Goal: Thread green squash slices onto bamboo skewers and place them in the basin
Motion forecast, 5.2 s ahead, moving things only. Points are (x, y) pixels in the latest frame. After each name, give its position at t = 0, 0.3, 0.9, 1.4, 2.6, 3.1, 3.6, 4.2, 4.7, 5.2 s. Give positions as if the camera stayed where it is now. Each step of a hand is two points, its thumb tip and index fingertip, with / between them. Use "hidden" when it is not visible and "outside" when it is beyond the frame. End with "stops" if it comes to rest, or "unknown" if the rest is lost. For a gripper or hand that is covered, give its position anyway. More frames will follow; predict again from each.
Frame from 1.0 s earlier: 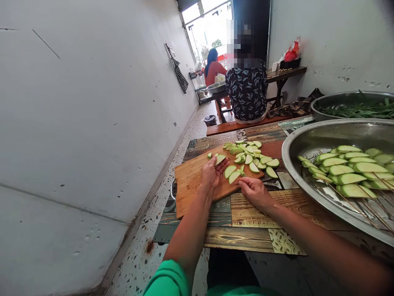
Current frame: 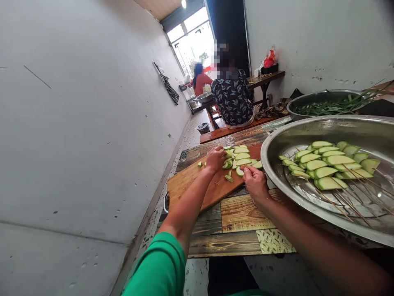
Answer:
bamboo skewer with squash slices: (243, 158) (234, 160) (213, 183) (214, 182) (215, 183) (215, 183) (214, 181) (215, 180) (219, 177) (236, 172)
green squash slice: (241, 150) (232, 152) (206, 178) (207, 178) (208, 179) (208, 178) (207, 176) (209, 175) (213, 173) (226, 164)
green squash slice: hidden (216, 154) (198, 168) (197, 168) (199, 168) (202, 170) (203, 167) (207, 169) (210, 167) (215, 155)
right hand: (243, 167)/(238, 169) (238, 171)/(233, 173) (219, 193)/(223, 199) (220, 192)/(224, 199) (221, 193)/(223, 199) (221, 192)/(224, 199) (219, 191)/(219, 196) (220, 190)/(220, 194) (223, 188)/(221, 192) (258, 195)/(250, 199)

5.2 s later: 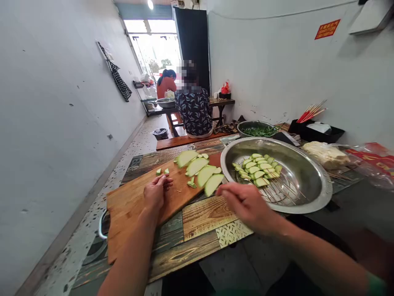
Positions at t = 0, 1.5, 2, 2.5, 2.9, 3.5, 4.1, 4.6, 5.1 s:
bamboo skewer with squash slices: (204, 174) (259, 175) stops
thin bamboo skewer: hidden hidden hidden hidden (173, 186) (199, 170) (192, 175) (176, 188) (176, 191)
green squash slice: hidden hidden hidden hidden hidden hidden (178, 160) (161, 172) (161, 172)
left hand: (168, 176)/(169, 175) (175, 177)/(175, 178) (175, 177)/(175, 178) (169, 172)/(173, 175) (162, 170)/(170, 173) (185, 163)/(186, 160) (179, 163)/(177, 162) (158, 174)/(160, 172) (157, 174)/(159, 170)

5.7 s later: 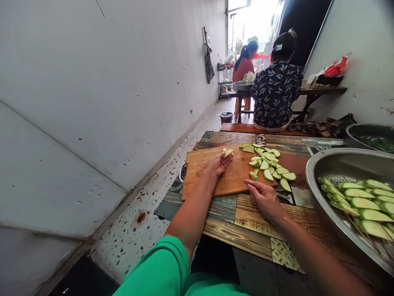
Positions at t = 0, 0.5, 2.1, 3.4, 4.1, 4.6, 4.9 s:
thin bamboo skewer: (240, 176) (240, 176) hidden (241, 176) (242, 175) (247, 170) (256, 169)
green squash slice: (228, 153) (229, 153) (231, 155) (230, 154) (233, 155) (242, 158) (254, 166)
left hand: (225, 153)/(227, 150) (225, 153)/(227, 150) (229, 153)/(229, 152) (228, 150)/(229, 151) (231, 152)/(231, 152) (240, 154)/(240, 156) (254, 160)/(254, 164)

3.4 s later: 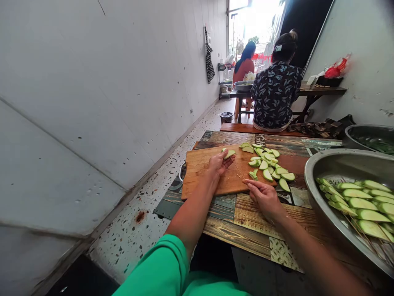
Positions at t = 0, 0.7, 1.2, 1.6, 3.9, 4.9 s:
thin bamboo skewer: (240, 176) (242, 175) (247, 170) (255, 169) stops
green squash slice: (230, 154) (233, 155) (242, 158) (253, 166) (262, 171) (258, 172)
green squash slice: hidden hidden hidden hidden (231, 163) (238, 168)
left hand: (227, 150)/(229, 151) (231, 151)/(231, 152) (239, 154)/(240, 156) (254, 160)/(253, 164) (232, 155)/(227, 157) unknown
right hand: (247, 184)/(241, 182) (247, 184)/(243, 181) (250, 181)/(245, 179) (255, 176)/(252, 183) (262, 176)/(255, 179) (259, 177)/(251, 178)

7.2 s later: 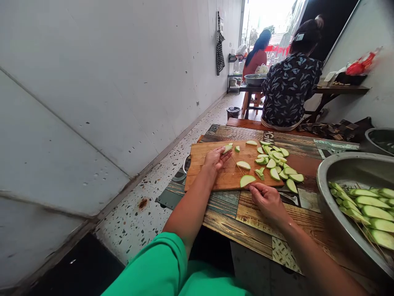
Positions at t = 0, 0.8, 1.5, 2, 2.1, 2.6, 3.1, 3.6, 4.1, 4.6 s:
green squash slice: (228, 148) (230, 150) (229, 147) (231, 150) (231, 150) (233, 151) (235, 152) (236, 153) (243, 156) (244, 156)
left hand: (225, 148)/(225, 146) (229, 150)/(228, 148) (227, 144)/(229, 145) (228, 147)/(232, 147) (230, 147)/(233, 147) (231, 148)/(235, 149) (233, 149)/(236, 150) (234, 150)/(236, 151) (241, 153)/(244, 155) (245, 155)/(249, 157)

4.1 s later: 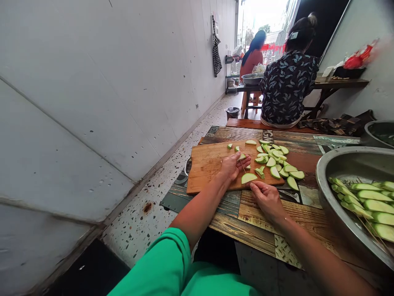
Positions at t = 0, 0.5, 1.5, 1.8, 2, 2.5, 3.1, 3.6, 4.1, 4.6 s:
thin bamboo skewer: (246, 171) (247, 170) (253, 169) (253, 169) (253, 169) (253, 169) (270, 161) (247, 172) (244, 173) (243, 174)
green squash slice: (249, 178) (250, 177) (254, 173) (255, 173) (255, 173) (255, 173) (272, 164) (251, 176) (249, 178) (249, 179)
green squash slice: (242, 156) (243, 156) (251, 163) (252, 163) (251, 163) (252, 164) (268, 155) (244, 168) (242, 171) (242, 171)
green squash slice: (247, 167) hidden hidden hidden hidden hidden (248, 167) (227, 153) (225, 150) (225, 150)
left hand: (240, 153)/(243, 154) (244, 155)/(248, 157) (252, 154)/(257, 160) (253, 155)/(257, 160) (252, 156)/(258, 161) (252, 157)/(257, 162) (249, 170)/(248, 166) (226, 150)/(227, 146) (221, 148)/(223, 146) (222, 147)/(223, 147)
right hand: (249, 184)/(246, 190) (251, 182)/(249, 188) (254, 179)/(251, 185) (255, 179)/(251, 185) (254, 180)/(251, 185) (255, 178)/(251, 181) (272, 169)/(267, 171) (254, 181)/(249, 185) (252, 185)/(248, 189) (251, 185)/(247, 189)

